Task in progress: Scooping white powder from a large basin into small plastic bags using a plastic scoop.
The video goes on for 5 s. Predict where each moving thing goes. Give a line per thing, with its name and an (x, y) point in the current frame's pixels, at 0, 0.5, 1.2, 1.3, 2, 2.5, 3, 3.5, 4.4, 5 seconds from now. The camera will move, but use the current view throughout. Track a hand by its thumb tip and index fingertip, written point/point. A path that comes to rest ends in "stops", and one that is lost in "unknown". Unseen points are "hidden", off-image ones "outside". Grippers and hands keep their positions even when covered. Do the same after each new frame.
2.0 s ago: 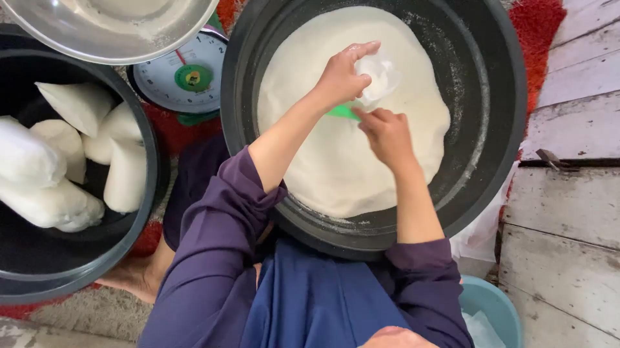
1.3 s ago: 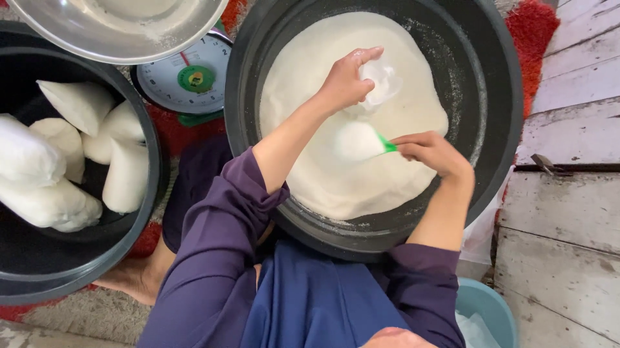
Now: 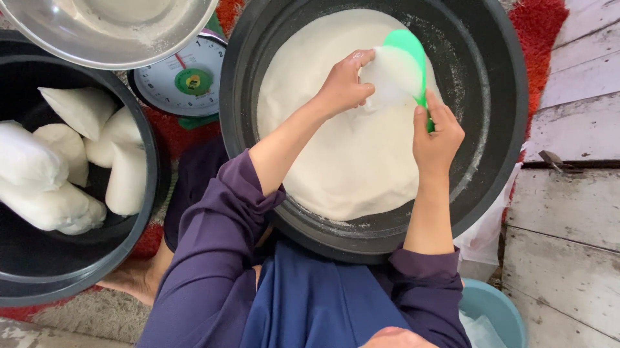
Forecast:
green plastic scoop: (409, 64) (420, 62) (437, 54) (443, 51) (458, 47) (351, 121) (323, 162) (406, 111) (418, 66) (411, 66)
small clear plastic bag: (386, 83) (381, 81) (391, 97) (395, 97) (393, 83) (387, 83) (385, 82) (384, 82) (383, 86) (381, 88)
left hand: (365, 89)/(375, 59) (364, 91)/(385, 54) (374, 111)/(410, 78) (371, 113)/(409, 83) (365, 90)/(393, 51) (361, 84)/(384, 47) (358, 88)/(383, 52) (364, 94)/(387, 53) (372, 98)/(388, 47) (369, 98)/(388, 46)
right hand: (421, 112)/(427, 91) (403, 104)/(412, 92) (411, 92)/(417, 81) (415, 91)/(416, 83) (433, 93)/(430, 91) (379, 144)/(376, 125) (360, 158)/(352, 157) (441, 144)/(433, 132) (424, 123)/(429, 100) (413, 126)/(423, 99)

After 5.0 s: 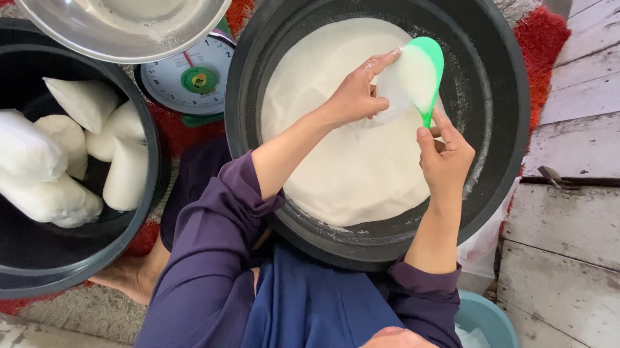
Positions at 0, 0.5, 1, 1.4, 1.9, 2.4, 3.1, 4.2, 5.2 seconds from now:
green plastic scoop: (422, 75) (416, 76) (410, 98) (358, 120) (337, 161) (433, 103) (437, 74) (366, 145) (434, 109)
small clear plastic bag: (391, 95) (391, 94) (374, 74) (391, 72) (388, 74) (393, 73) (403, 87) (396, 73) (394, 69)
left hand: (379, 104)/(400, 55) (376, 104)/(398, 53) (362, 73)/(372, 23) (371, 89)/(396, 41) (370, 87)/(391, 37) (377, 95)/(393, 41) (390, 109)/(407, 51) (380, 92)/(403, 39) (379, 92)/(391, 32)
right hand: (421, 133)/(432, 108) (416, 131)/(427, 110) (429, 140)/(434, 119) (388, 145)/(379, 125) (377, 163)/(365, 161) (454, 149)/(451, 129) (420, 135)/(437, 110) (401, 167)/(392, 145) (457, 158)/(455, 134)

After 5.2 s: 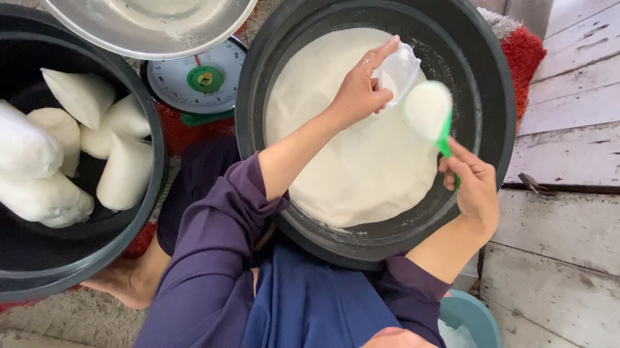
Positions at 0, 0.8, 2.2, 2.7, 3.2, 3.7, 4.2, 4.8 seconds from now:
green plastic scoop: (431, 114) (432, 72) (428, 35) (414, 45) (477, 63) (445, 86) (443, 96) (441, 110)
small clear plastic bag: (397, 75) (400, 83) (403, 85) (399, 86) (427, 88) (396, 105) (400, 102) (407, 109)
left hand: (382, 97)/(396, 40) (387, 103)/(400, 45) (386, 104)/(404, 52) (389, 99)/(404, 53) (409, 93)/(439, 46) (363, 114)/(397, 63) (365, 121)/(408, 66) (377, 133)/(414, 76)
right hand: (452, 161)/(450, 139) (415, 129)/(432, 105) (425, 90)/(434, 68) (411, 95)/(420, 90) (459, 91)/(462, 89) (454, 132)/(442, 133) (377, 141)/(375, 145) (474, 140)/(467, 140)

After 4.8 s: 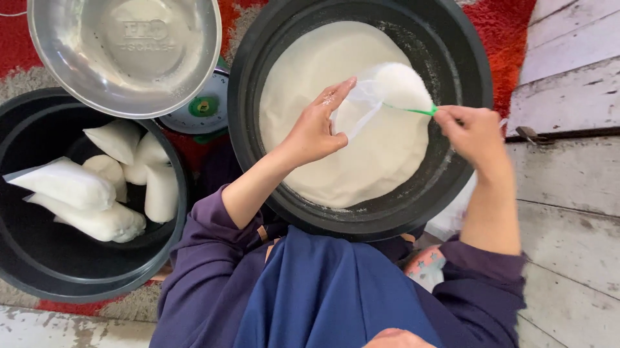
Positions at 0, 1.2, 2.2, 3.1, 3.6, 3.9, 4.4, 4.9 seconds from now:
green plastic scoop: (405, 93) (388, 115) (349, 167) (377, 123) (382, 118) (424, 133) (344, 172) (399, 128)
small clear plastic bag: (356, 108) (355, 122) (347, 115) (352, 125) (348, 125) (347, 126) stops
left hand: (336, 134)/(355, 78) (342, 141)/(359, 86) (331, 141)/(349, 86) (341, 152)/(358, 92) (334, 146)/(346, 88) (329, 155)/(352, 108) (324, 147)/(343, 93) (331, 149)/(341, 91)
right hand: (441, 116)/(437, 116) (426, 128)/(430, 124) (381, 177)/(381, 172) (418, 133)/(418, 129) (422, 137)/(421, 125) (462, 162)/(467, 147) (373, 181)/(374, 180) (437, 153)/(436, 150)

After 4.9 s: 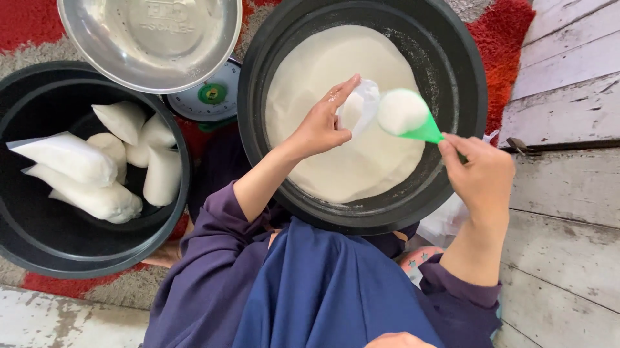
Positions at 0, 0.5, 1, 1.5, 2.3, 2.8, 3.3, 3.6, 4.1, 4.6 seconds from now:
green plastic scoop: (409, 116) (385, 104) (413, 63) (395, 48) (366, 157) (410, 120) (388, 96) (409, 99) (380, 131) (380, 131)
left hand: (342, 133)/(359, 77) (342, 131)/(358, 74) (338, 134)/(355, 78) (338, 133)/(356, 79) (345, 123)/(358, 79) (357, 136)/(360, 83) (358, 136)/(354, 79) (351, 136)/(355, 83) (335, 133)/(357, 90) (339, 110)/(366, 82)
right hand: (444, 141)/(442, 139) (415, 131)/(420, 123) (408, 113)/(419, 103) (387, 98)/(392, 99) (384, 172)/(384, 173) (426, 156)/(425, 144) (405, 136)/(409, 121) (414, 134)/(423, 120) (385, 91)/(385, 92) (399, 110)/(395, 101)

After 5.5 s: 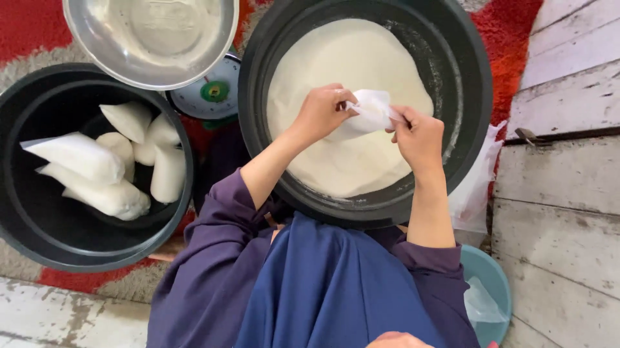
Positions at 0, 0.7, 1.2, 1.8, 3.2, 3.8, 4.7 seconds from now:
small clear plastic bag: (364, 114) (363, 122) (375, 123) (397, 130) (391, 152) (417, 162) (393, 167)
left hand: (355, 115)/(356, 105) (366, 102)/(356, 89) (379, 124)/(376, 123) (335, 109)/(336, 102) (332, 97)/(337, 64) (338, 101)/(348, 98) (348, 133)/(373, 158)
right hand: (392, 120)/(386, 113) (372, 122)/(365, 115) (343, 123)/(356, 98) (483, 142)/(431, 140) (483, 164)/(425, 166) (557, 210)/(481, 197) (509, 182)/(444, 192)

